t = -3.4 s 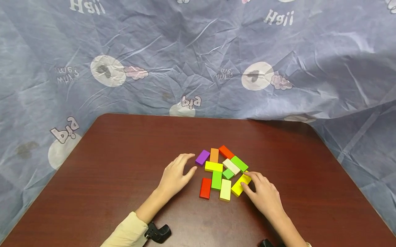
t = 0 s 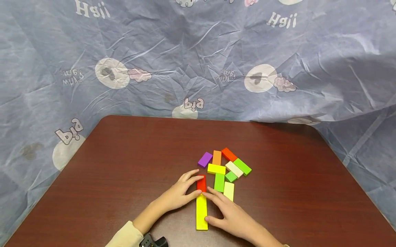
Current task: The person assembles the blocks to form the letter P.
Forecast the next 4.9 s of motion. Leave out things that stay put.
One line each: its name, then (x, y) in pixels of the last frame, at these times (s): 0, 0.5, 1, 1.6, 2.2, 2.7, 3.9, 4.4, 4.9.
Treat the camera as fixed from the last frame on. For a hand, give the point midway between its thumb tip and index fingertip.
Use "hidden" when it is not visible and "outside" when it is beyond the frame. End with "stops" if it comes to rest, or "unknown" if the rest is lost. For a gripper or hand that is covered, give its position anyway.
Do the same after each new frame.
purple block: (205, 160) (205, 159) (201, 165) (200, 166) (200, 167) (200, 167) (206, 168) stops
orange block: (217, 158) (217, 158) (217, 158) (217, 158) (216, 157) (207, 150) (205, 153) stops
left hand: (208, 185) (210, 207) (209, 205) (210, 206) (211, 205) (210, 208) unknown
right hand: (206, 205) (208, 166) (206, 169) (205, 172) (220, 164) (211, 157) (209, 163) stops

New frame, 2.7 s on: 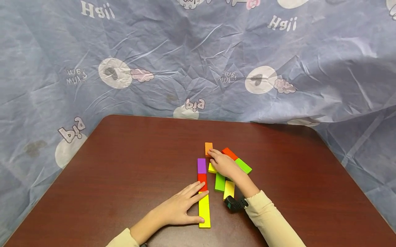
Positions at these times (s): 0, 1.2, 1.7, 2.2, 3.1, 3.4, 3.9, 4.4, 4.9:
orange-red block: (230, 154) (230, 154) (230, 154) (230, 154) (221, 151) (220, 141) (206, 140) stops
short yellow block: (213, 169) (213, 169) (213, 169) (213, 169) (213, 169) (213, 169) (213, 169) (213, 169) (221, 167)
right hand: (213, 156) (210, 162) (211, 162) (212, 162) (223, 156) (223, 148) (212, 147) (211, 149) (221, 162)

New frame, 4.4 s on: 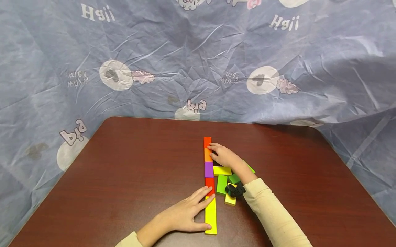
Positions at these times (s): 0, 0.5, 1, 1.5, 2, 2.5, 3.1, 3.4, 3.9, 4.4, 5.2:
short yellow block: (222, 171) (221, 171) (223, 167) (224, 160) (226, 151) (221, 141) stops
light green block: (252, 170) (252, 170) (252, 170) (252, 170) (252, 170) (252, 170) (252, 170) (252, 170) (252, 170) (250, 169) (245, 154)
right hand: (213, 151) (222, 164) (228, 170) (228, 166) (229, 158) (224, 147) (221, 146) (222, 146) (232, 147) (253, 168) (251, 156)

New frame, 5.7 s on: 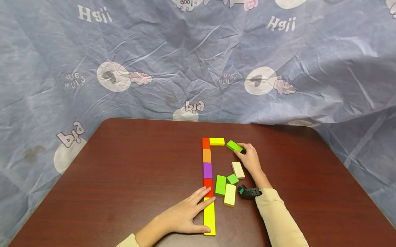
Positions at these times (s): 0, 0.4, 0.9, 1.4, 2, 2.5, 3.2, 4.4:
cream block: (238, 170) (238, 170) (238, 170) (238, 170) (237, 168) (238, 164) (244, 157) (244, 155)
right hand: (240, 148) (239, 146) (238, 145) (242, 145) (242, 166) (244, 163) (251, 158) (250, 154)

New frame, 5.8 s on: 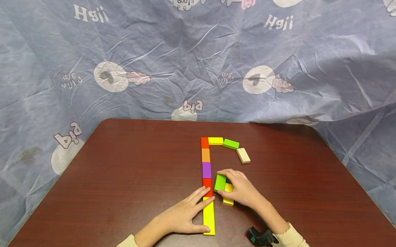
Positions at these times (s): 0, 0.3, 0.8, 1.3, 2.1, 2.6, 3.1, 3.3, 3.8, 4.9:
light green block: (220, 183) (237, 174) (247, 174) (245, 171) (243, 170) (244, 169) (244, 169) (244, 169) (244, 169) hidden
small green square block: (231, 178) (231, 178) (231, 178) (231, 178) (231, 178) (226, 176) (215, 178) stops
pale yellow block: (228, 194) (228, 194) (228, 194) (228, 194) (228, 194) (228, 194) (228, 194) (228, 194) (232, 190) (230, 177)
right hand: (223, 182) (240, 173) (250, 174) (250, 172) (246, 171) (231, 181) (221, 180) (221, 181) (233, 194) unknown

